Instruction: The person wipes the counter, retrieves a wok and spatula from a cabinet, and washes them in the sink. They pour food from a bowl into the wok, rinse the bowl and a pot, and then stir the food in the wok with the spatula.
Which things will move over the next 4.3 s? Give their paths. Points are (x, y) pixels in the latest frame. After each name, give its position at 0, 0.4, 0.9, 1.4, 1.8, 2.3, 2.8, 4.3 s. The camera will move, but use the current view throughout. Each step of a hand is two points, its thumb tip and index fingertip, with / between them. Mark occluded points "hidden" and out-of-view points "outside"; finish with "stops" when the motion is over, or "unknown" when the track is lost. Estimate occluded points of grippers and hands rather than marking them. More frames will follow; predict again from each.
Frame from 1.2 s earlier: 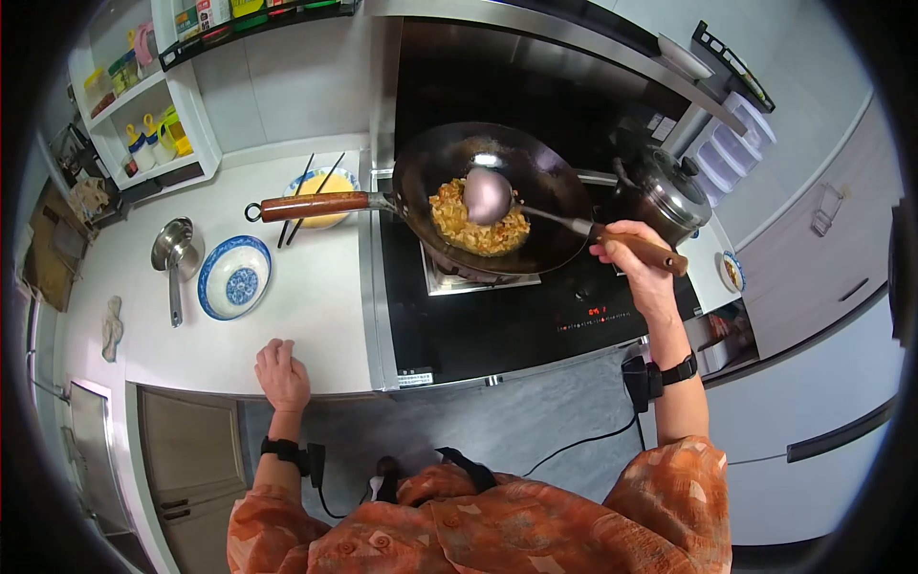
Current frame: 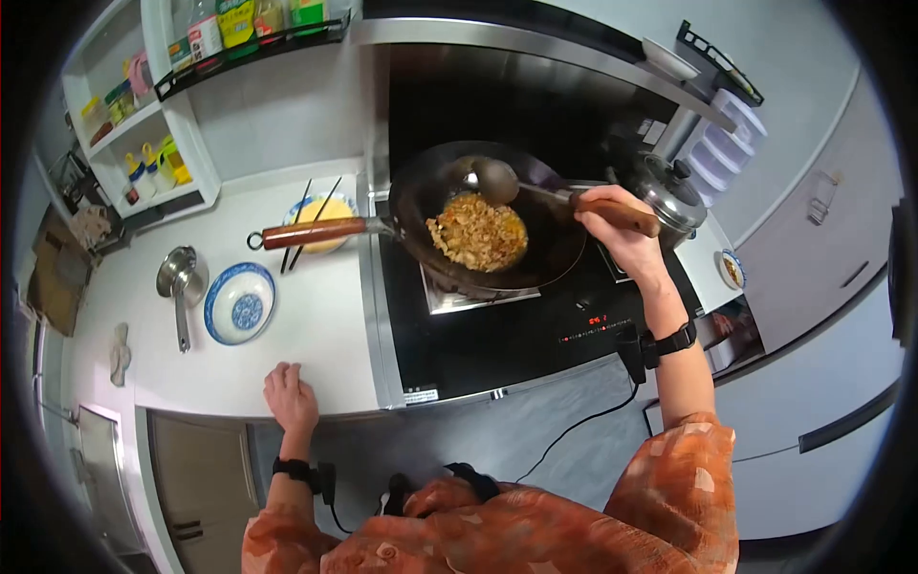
metal spatula with wooden handle: (564, 198) (573, 200) (531, 184) (518, 168) (529, 193) (613, 192) (572, 187) (549, 195)
right hand: (586, 217)/(585, 202) (601, 220)/(601, 204) (554, 198)/(548, 185) (547, 165)/(543, 151) (572, 195)/(565, 176) (650, 162)/(649, 159) (599, 183)/(598, 175) (584, 208)/(584, 190)

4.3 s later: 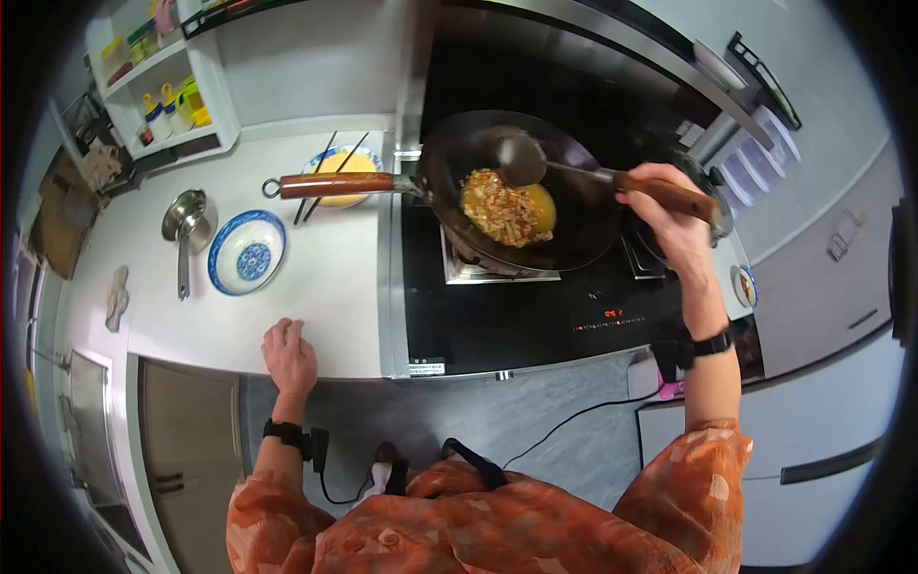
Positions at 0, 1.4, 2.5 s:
metal spatula with wooden handle: (600, 177) (327, 297) (266, 308)
beige cabinet door: hidden (203, 392) (182, 420)
left hand: (299, 342)/(300, 325) (293, 347)/(290, 334) (208, 458)/(198, 456)
right hand: (634, 197)/(635, 178) (404, 336)/(386, 337) (244, 404)/(247, 404)

